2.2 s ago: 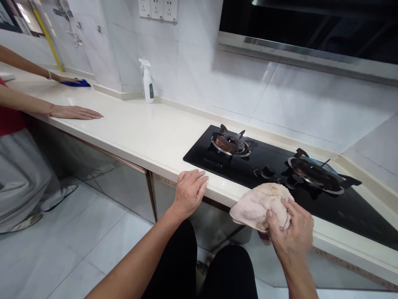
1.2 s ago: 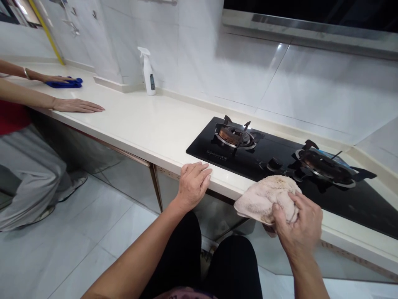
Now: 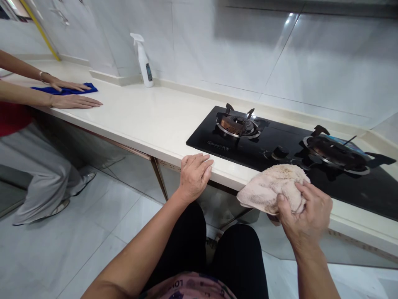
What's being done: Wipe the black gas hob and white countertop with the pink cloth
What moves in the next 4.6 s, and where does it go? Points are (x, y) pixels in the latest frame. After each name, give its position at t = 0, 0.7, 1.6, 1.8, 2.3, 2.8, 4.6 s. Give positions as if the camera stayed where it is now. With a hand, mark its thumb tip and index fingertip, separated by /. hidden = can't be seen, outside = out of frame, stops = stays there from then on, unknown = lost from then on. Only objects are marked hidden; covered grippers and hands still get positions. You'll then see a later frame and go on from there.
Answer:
pink cloth: (274, 190) (274, 190) (274, 190) (274, 191) (273, 190) (252, 183) (303, 194)
right hand: (278, 195)/(296, 184) (278, 195)/(295, 184) (278, 195)/(296, 184) (279, 195)/(296, 184) (279, 195)/(295, 185) (263, 177)/(268, 169) (313, 189)/(318, 181)

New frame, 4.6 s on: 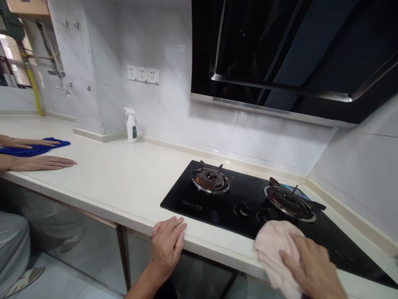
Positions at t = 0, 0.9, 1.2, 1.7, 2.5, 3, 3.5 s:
pink cloth: (279, 253) (253, 198) (251, 194) (235, 174) (229, 201) (196, 213) (155, 213)
right hand: (284, 247)/(287, 236) (258, 197)/(260, 196) (245, 192)/(247, 184) (230, 175)/(232, 171) (232, 208)/(225, 204) (192, 211)/(190, 200) (148, 214)/(148, 198)

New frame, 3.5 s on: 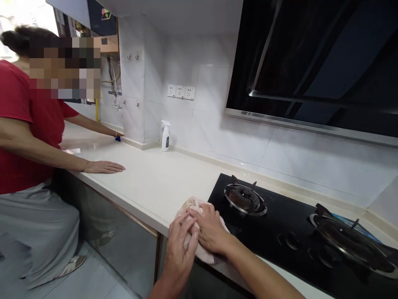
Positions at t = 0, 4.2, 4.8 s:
pink cloth: (198, 227) (320, 289) (318, 285)
left hand: (193, 235)/(198, 222) outside (270, 266)/(268, 249)
right hand: (191, 227)/(189, 209) outside (299, 282)/(298, 262)

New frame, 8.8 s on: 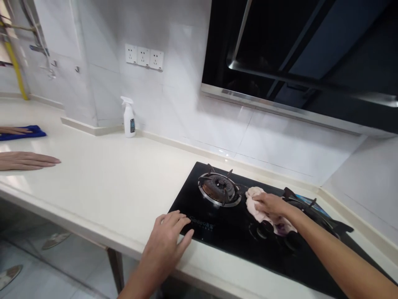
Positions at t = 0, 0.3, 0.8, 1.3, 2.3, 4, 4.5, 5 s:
pink cloth: (264, 209) (244, 216) (214, 255) outside (222, 267) (123, 235) (146, 245) (236, 282)
left hand: (188, 229)/(191, 223) (188, 230)/(190, 224) (188, 224)/(189, 218) (191, 224)/(190, 219) (196, 232)/(197, 221) (102, 251)/(121, 216) (131, 258)/(143, 231) (228, 295)/(240, 270)
right hand: (251, 209)/(253, 205) (247, 223)/(240, 222) (194, 265)/(190, 249) outside/(293, 283) (209, 294)/(201, 252) unknown

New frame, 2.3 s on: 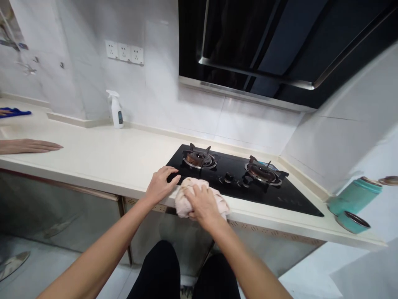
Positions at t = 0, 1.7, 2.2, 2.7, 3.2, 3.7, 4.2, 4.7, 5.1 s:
pink cloth: (198, 199) (126, 191) (144, 195) (207, 207) (249, 215) (237, 213) (307, 233) (295, 228) (203, 206)
left hand: (178, 176)/(179, 173) (112, 201)/(123, 179) (135, 203)/(141, 186) (203, 215)/(210, 200) (248, 225)/(256, 209) (193, 182)/(191, 178) (195, 184)/(192, 179) (197, 184)/(193, 180) (194, 177)/(193, 178)

